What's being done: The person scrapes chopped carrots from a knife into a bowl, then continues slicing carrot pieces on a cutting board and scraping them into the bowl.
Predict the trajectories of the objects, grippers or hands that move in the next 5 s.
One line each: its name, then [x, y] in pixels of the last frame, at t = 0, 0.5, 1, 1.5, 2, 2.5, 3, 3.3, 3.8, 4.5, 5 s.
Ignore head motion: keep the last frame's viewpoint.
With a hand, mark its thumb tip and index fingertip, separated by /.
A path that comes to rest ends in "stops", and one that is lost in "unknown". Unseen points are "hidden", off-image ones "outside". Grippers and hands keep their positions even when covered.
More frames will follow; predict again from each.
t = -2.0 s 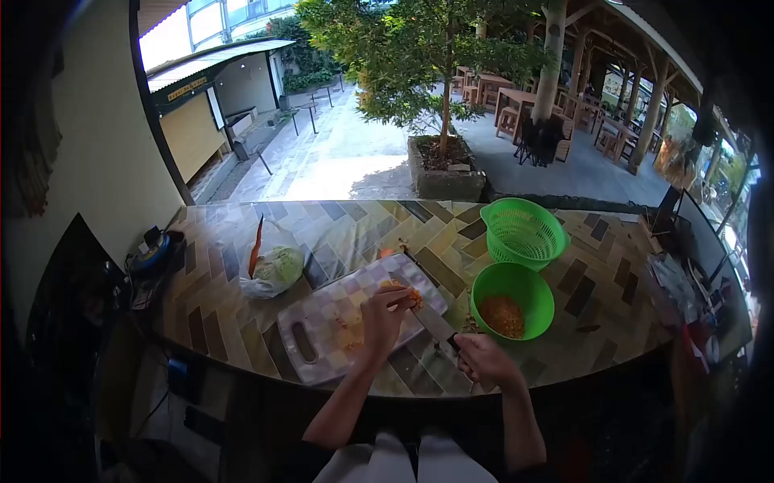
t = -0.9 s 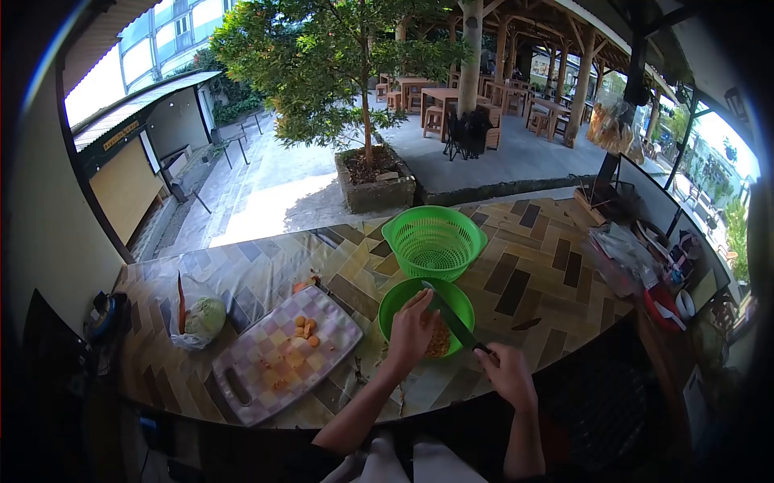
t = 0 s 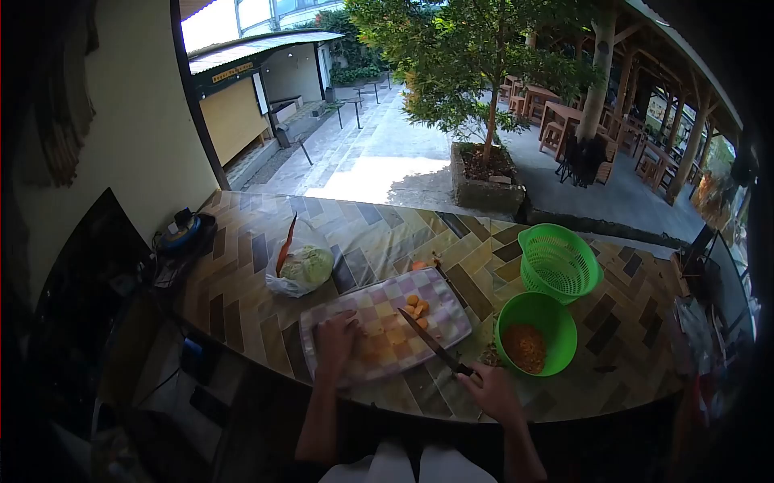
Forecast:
kitchen knife with black handle: [434, 345] [411, 355] [415, 348] [438, 332] [426, 330] [404, 331] [403, 336] [388, 338] [398, 350] [426, 341] [555, 350]
small heap of chopped carrot bits: [375, 344] [371, 349] [380, 345] [377, 346] [384, 343] [379, 348] [380, 347] [377, 350] [380, 350] [415, 332] [536, 346]
left hand: [357, 321]/[356, 313] [367, 343]/[375, 338] [375, 351]/[380, 345] [359, 357]/[363, 344] [377, 359]/[378, 345] [370, 359]/[371, 349] [374, 363]/[379, 346] [375, 355]/[375, 341] [378, 357]/[377, 344] [415, 336]/[418, 327] [530, 334]/[536, 321]
right hand: [461, 378]/[468, 375] [442, 381]/[453, 378] [433, 380]/[443, 376] [456, 367]/[465, 364] [451, 354]/[457, 348] [434, 351]/[439, 344] [426, 356]/[435, 356] [412, 361]/[420, 363] [413, 374]/[424, 372] [441, 371]/[443, 377] [558, 388]/[565, 389]

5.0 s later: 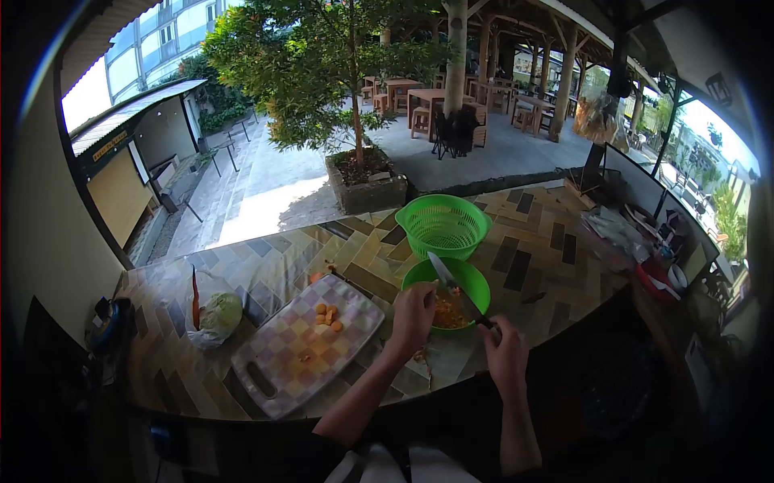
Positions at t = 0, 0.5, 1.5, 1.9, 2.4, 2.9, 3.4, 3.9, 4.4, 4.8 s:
kitchen knife with black handle: [462, 298] [468, 293] [427, 307] [346, 357] [339, 350] [347, 355] [353, 350] [354, 354] [367, 372] [368, 381]
left hand: [433, 294]/[434, 282] [456, 314]/[457, 305] [400, 325]/[397, 317] [290, 363]/[290, 353] [288, 364]/[287, 352] [301, 367]/[300, 356] [319, 379]/[320, 370] [316, 371]/[321, 365] [308, 377]/[312, 368] [311, 376]/[309, 367]
right hand: [482, 328]/[491, 327] [488, 326]/[495, 327] [455, 338]/[463, 337] [379, 365]/[390, 357] [373, 358]/[380, 348] [386, 362]/[393, 349] [394, 360]/[401, 350] [393, 366]/[401, 356] [401, 381]/[411, 374] [402, 390]/[412, 387]

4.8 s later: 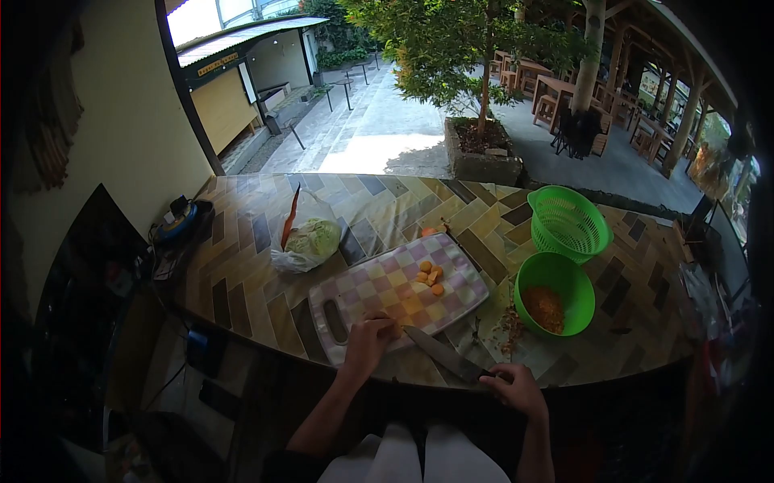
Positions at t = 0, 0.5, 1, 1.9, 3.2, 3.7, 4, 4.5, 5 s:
kitchen knife with black handle: [450, 359] [449, 358] [552, 332] [576, 316] [441, 311] [443, 316] [455, 322] [558, 317] [567, 320]
left hand: [394, 334]/[395, 325] [398, 334]/[403, 328] [519, 282]/[525, 278] [507, 278]/[495, 275] [412, 316]/[414, 307] [421, 330]/[421, 326] [425, 331]/[426, 325] [539, 293]/[537, 289] [533, 290]/[532, 279]
right hand: [480, 380]/[489, 379] [480, 381]/[485, 381] [571, 369]/[573, 370] [582, 357]/[587, 361] [465, 346]/[475, 341] [469, 353]/[478, 348] [479, 356]/[487, 351] [555, 365]/[556, 365] [559, 373]/[563, 370]

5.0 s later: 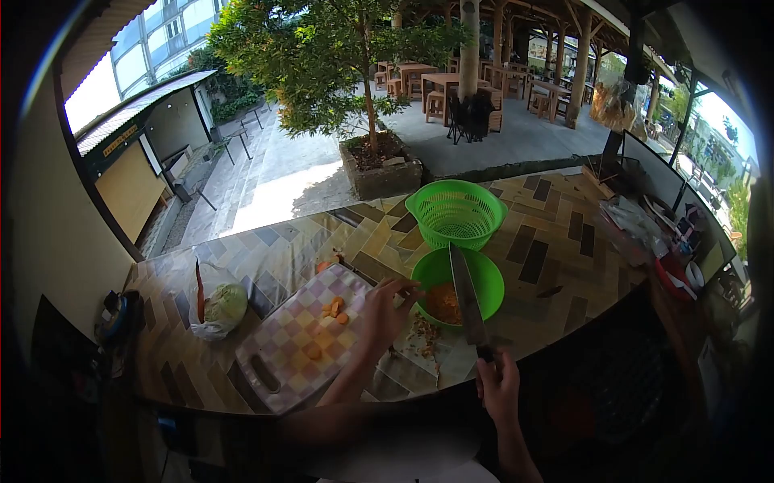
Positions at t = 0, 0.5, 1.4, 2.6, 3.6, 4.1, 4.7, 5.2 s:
kitchen knife with black handle: [469, 309] [345, 346] [320, 344] [315, 338] [311, 337] stops
left hand: [420, 294]/[416, 284] [314, 363]/[316, 350] [312, 345]/[313, 339] [311, 348]/[312, 342] stops
right hand: [480, 361]/[485, 356] [369, 385]/[374, 380] [338, 370]/[351, 368] [332, 365]/[342, 359] [330, 364]/[339, 357] stops

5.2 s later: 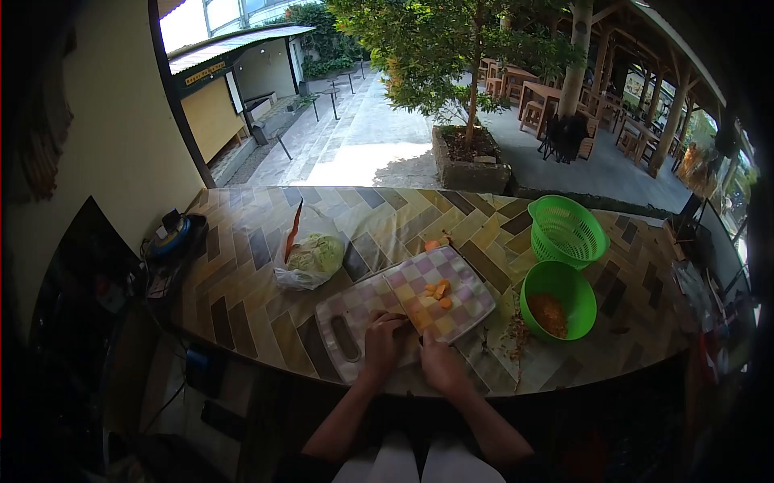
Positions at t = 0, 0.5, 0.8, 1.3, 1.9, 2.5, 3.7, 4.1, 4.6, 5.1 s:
kitchen knife with black handle: [409, 319] [406, 315] [404, 315] [407, 318] [405, 317] [408, 317] [412, 322] [422, 341] [452, 323] [449, 323]
left hand: [409, 328]/[409, 321] [405, 329]/[406, 320] [404, 330]/[406, 322] [405, 328]/[404, 320] [402, 328]/[403, 320] [404, 328]/[401, 322] [384, 311]/[381, 297] [422, 325]/[423, 319] [405, 319]/[412, 317] [407, 326]/[422, 321]
right hand: [418, 347]/[429, 341] [421, 349]/[430, 341] [416, 348]/[425, 342] [420, 351]/[430, 345] [417, 347]/[427, 339] [418, 344]/[427, 339] [434, 357]/[444, 343] [441, 372]/[451, 357] [462, 363]/[473, 353] [460, 363]/[473, 353]

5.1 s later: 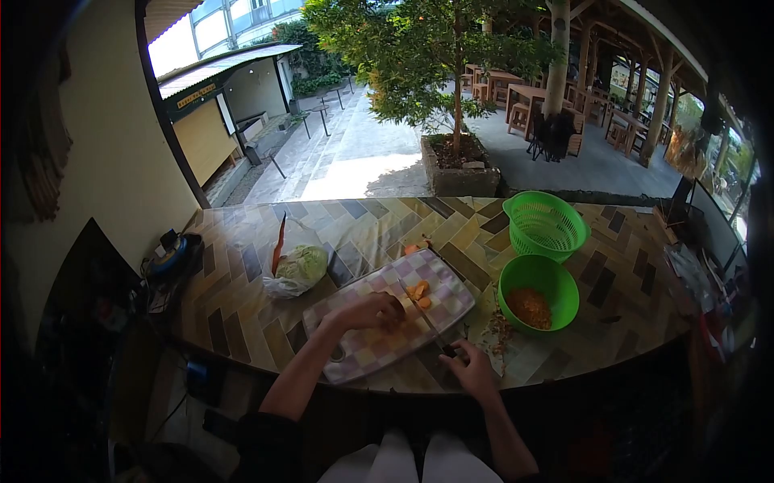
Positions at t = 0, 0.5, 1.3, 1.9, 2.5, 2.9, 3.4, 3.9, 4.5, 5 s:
kitchen knife with black handle: [427, 321] [425, 324] [420, 338] [407, 336] [407, 335] [400, 332] [406, 328] [401, 332] [397, 327] [394, 321]
left hand: [387, 326]/[401, 321] [386, 325]/[391, 323] [380, 325]/[379, 317] [378, 328]/[382, 317] stops
right hand: [439, 359]/[453, 349] [439, 360]/[452, 351] [436, 365]/[442, 364] [421, 367]/[431, 367] [420, 365]/[430, 364] [413, 364]/[426, 367] [420, 356]/[431, 362] [413, 363]/[424, 367] [410, 357]/[421, 356] [407, 348]/[416, 349]

